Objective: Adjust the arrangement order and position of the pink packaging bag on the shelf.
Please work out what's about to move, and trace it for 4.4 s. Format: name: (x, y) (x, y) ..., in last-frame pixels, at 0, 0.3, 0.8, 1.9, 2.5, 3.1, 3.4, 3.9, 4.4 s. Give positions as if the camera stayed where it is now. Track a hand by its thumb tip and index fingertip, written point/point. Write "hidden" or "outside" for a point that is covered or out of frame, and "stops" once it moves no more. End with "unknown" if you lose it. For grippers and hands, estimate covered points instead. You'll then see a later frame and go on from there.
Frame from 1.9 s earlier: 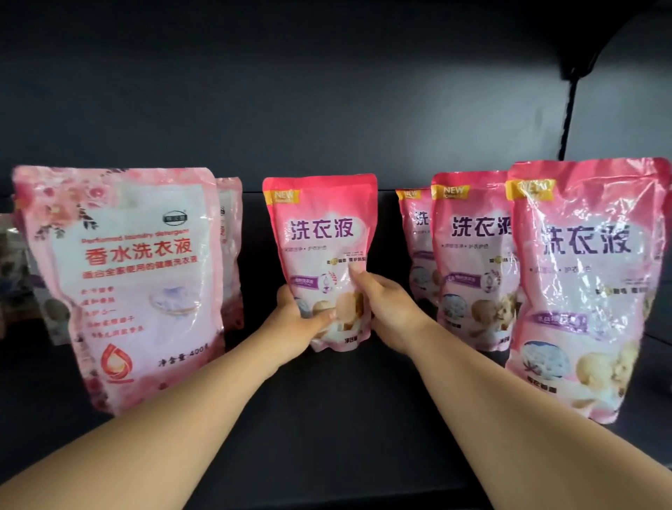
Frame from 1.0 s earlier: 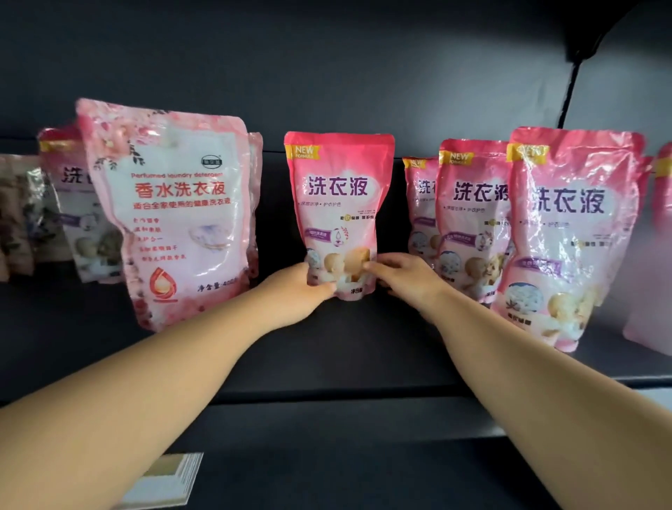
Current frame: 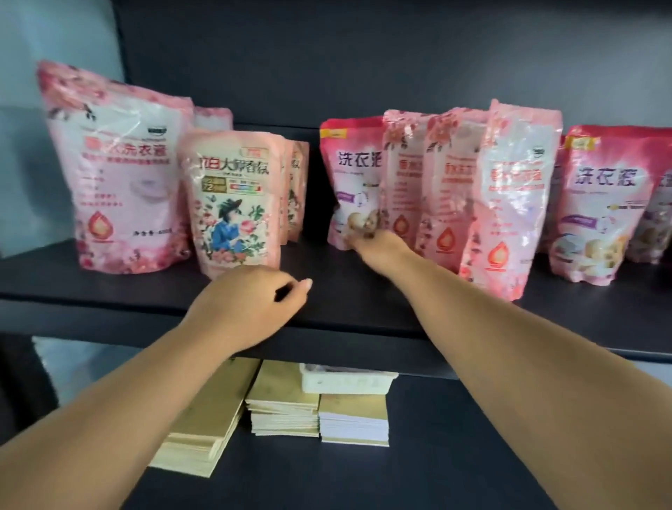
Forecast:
hot pink detergent pouch: (354, 181) (354, 180) (349, 182) (378, 188) (586, 168) outside outside outside outside
left hand: (314, 274)/(297, 290) (306, 275)/(297, 296) (305, 268)/(291, 298) (356, 153)/(342, 178) (590, 177)/(543, 164) outside outside/(647, 233) outside/(655, 245) outside/(647, 245)
right hand: (343, 231)/(358, 232) (340, 213)/(355, 217) (344, 217)/(354, 233) (421, 157)/(402, 191) (644, 184)/(581, 219) outside outside/(671, 231) outside/(659, 254) outside

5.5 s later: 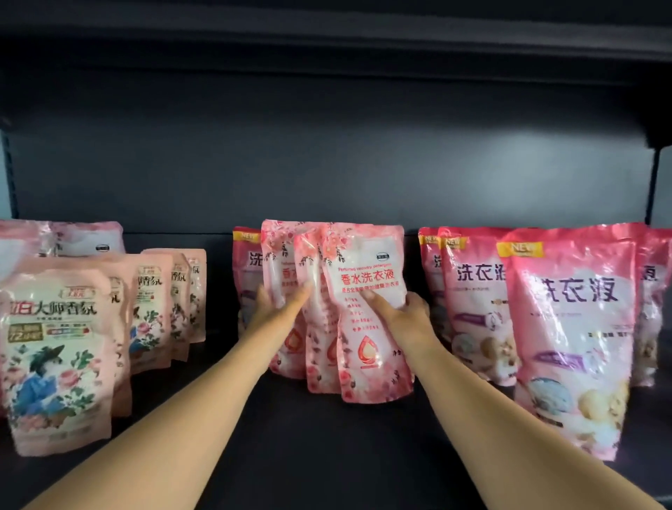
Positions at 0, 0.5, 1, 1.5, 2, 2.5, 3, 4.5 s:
hot pink detergent pouch: (572, 342) (572, 342) (572, 342) (572, 342) (572, 342) (572, 342) (572, 342) (432, 336)
hot pink detergent pouch: (248, 278) (248, 278) (248, 278) (248, 278) (282, 273) (293, 276) (350, 298) (508, 303)
light pink floral detergent pouch: (368, 312) (366, 305) (349, 315) (231, 327) (235, 336) (239, 341) (262, 350) (246, 347)
light pink floral detergent pouch: (318, 310) (322, 303) (303, 311) (178, 338) (179, 341) (178, 343) (177, 330) (186, 310)
light pink floral detergent pouch: (281, 298) (307, 288) (244, 288) (156, 289) (145, 295) (139, 294) (134, 289) hidden
left hand: (318, 274)/(275, 274) (346, 287)/(310, 272) (313, 280)/(305, 268) (207, 294)/(163, 275) (196, 302)/(124, 271) (196, 310)/(112, 273) (189, 313)/(92, 272) (439, 374)/(383, 343)
right hand: (355, 284)/(380, 295) (356, 279)/(383, 279) (341, 284)/(342, 292) (223, 276)/(230, 289) (286, 274)/(294, 285) (292, 277)/(290, 285) (359, 289)/(355, 301) (490, 309)/(529, 324)

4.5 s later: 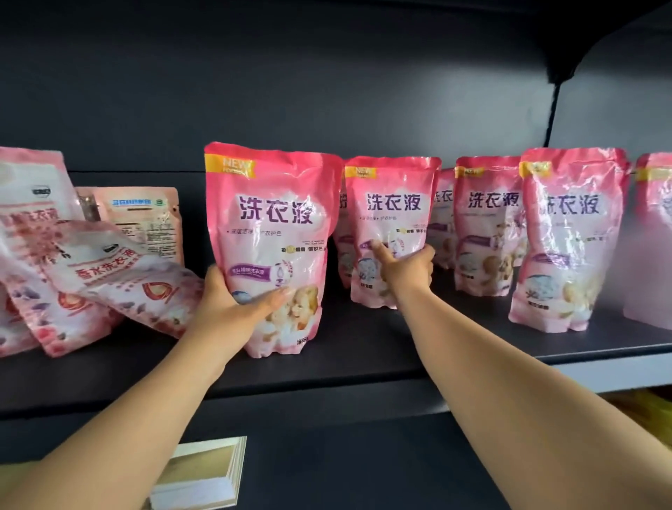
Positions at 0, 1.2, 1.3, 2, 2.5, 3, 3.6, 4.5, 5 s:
hot pink detergent pouch: (273, 248) (421, 244) (421, 242) (429, 247) stops
hot pink detergent pouch: (391, 230) (358, 224) stops
light pink floral detergent pouch: (124, 279) (124, 279) (124, 279) (124, 279) (157, 282) (227, 245) (249, 232) (263, 219) (258, 217)
left hand: (293, 285)/(251, 263) (435, 279)/(390, 258) (435, 279)/(390, 258) (207, 266)/(208, 256) (99, 281)/(125, 303) (197, 238)/(201, 226) (201, 188)/(222, 210) (244, 215)/(248, 226) (229, 246)/(212, 238)
right hand: (371, 235)/(413, 250) (444, 237)/(422, 252) (445, 237)/(423, 252) (270, 239)/(290, 218) (152, 261)/(181, 287) (235, 202)/(228, 209) (272, 204)/(261, 216) (282, 200)/(275, 209) (272, 231)/(295, 229)

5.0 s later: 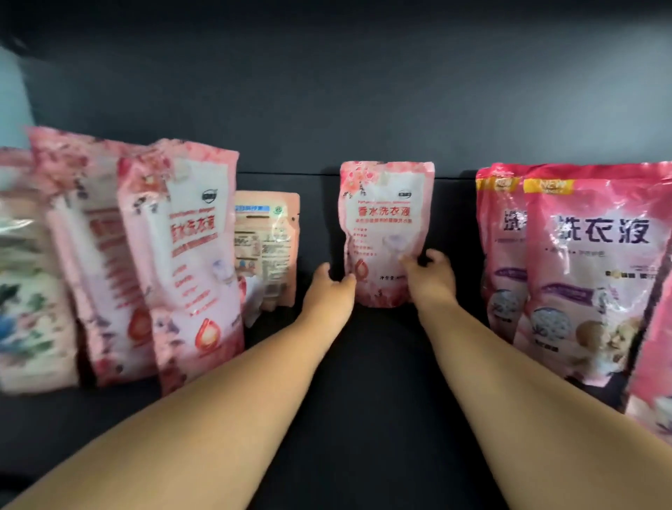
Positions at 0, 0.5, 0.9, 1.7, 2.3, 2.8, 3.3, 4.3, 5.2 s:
light pink floral detergent pouch: (189, 263) (189, 263) (211, 260) (392, 243) (387, 245) (387, 244) (376, 248) (376, 248) hidden
light pink floral detergent pouch: (94, 258) (94, 258) (94, 258) (94, 258) (94, 258) (94, 258) (94, 258) (156, 266) (386, 263)
left hand: (351, 268)/(328, 254) (191, 364)/(185, 382) (189, 364)/(176, 332) (378, 275)/(366, 261) (384, 292)/(361, 260) (383, 289)/(358, 259) (288, 301)/(287, 278) (146, 296)/(142, 284) (390, 329)/(357, 265)
right hand: (398, 251)/(422, 250) (240, 238)/(235, 245) (215, 248)/(218, 252) (409, 221)/(403, 230) (392, 256)/(398, 266) (394, 253)/(403, 264) (321, 217)/(329, 223) (176, 236)/(190, 242) (385, 252)/(387, 250)

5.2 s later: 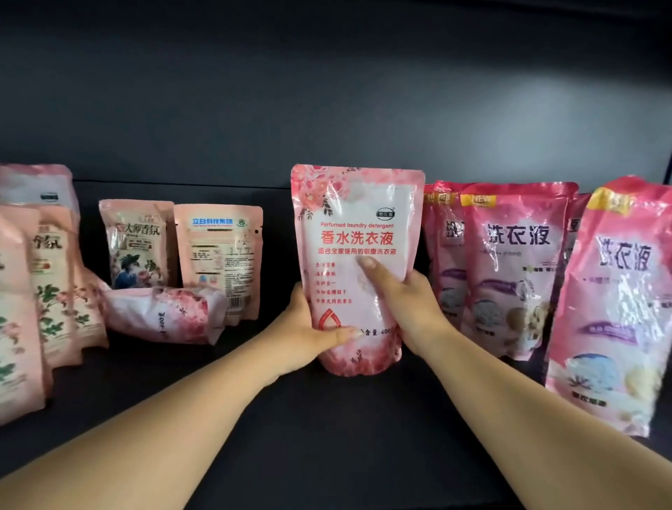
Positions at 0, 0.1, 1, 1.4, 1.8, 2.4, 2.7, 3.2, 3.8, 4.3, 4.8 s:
light pink floral detergent pouch: (355, 269) (357, 269) (306, 272) stops
light pink floral detergent pouch: (163, 313) (163, 313) (163, 313) (171, 313) (184, 314) (201, 422) (148, 426) (244, 289) (369, 298) (388, 294) (393, 293)
left hand: (361, 330)/(323, 274) (362, 330)/(324, 276) (105, 393)/(112, 392) (78, 408)/(73, 438) (73, 403)/(46, 457) (125, 396)/(143, 413) (45, 430)/(138, 370) (235, 350)/(205, 285) (386, 382)/(337, 292) (405, 381)/(355, 300) (398, 387)/(334, 340)
right hand: (355, 259)/(354, 257) (358, 258)/(356, 257) (157, 289)/(174, 283) (185, 302)/(208, 281) (224, 270)/(221, 298) (206, 369)/(209, 418) (139, 427)/(130, 398) (279, 299)/(264, 293) (384, 304)/(378, 298) (412, 297)/(406, 304) (418, 310)/(408, 344)

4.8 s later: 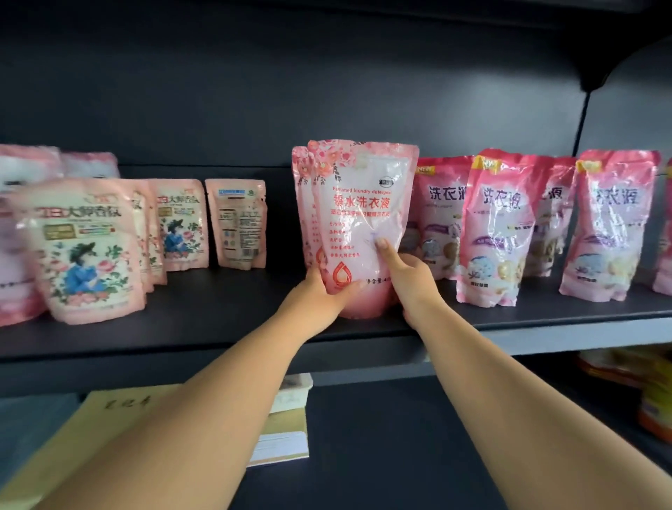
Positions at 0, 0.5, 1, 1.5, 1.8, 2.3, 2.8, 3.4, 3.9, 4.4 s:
bunch of small peach pouches: (84, 252) (84, 252) (86, 250) (147, 239) (163, 234) (155, 231) (142, 232) (107, 231) (84, 228) hidden
small peach pouch with printed label: (238, 224) (238, 224) (238, 224) (238, 224) (238, 224) (238, 224) (201, 230) (161, 234) (132, 234) hidden
light pink floral detergent pouch: (21, 231) (21, 231) (21, 231) (21, 231) (21, 231) (21, 231) (21, 231) (21, 231) outside (85, 168)
left hand: (365, 278)/(326, 264) (304, 292)/(288, 278) (83, 271)/(64, 262) (159, 259)/(126, 246) (166, 252)/(134, 242) (162, 249)/(126, 242) (141, 234)/(118, 226) outside outside (97, 196)/(91, 191)
right hand: (376, 234)/(372, 260) (340, 268)/(344, 279) (109, 233)/(139, 233) (148, 220)/(162, 225) (188, 210)/(199, 211) (244, 220)/(253, 222) (206, 228)/(207, 222) (165, 220)/(196, 224) (117, 216)/(177, 229) (123, 123)/(117, 145)

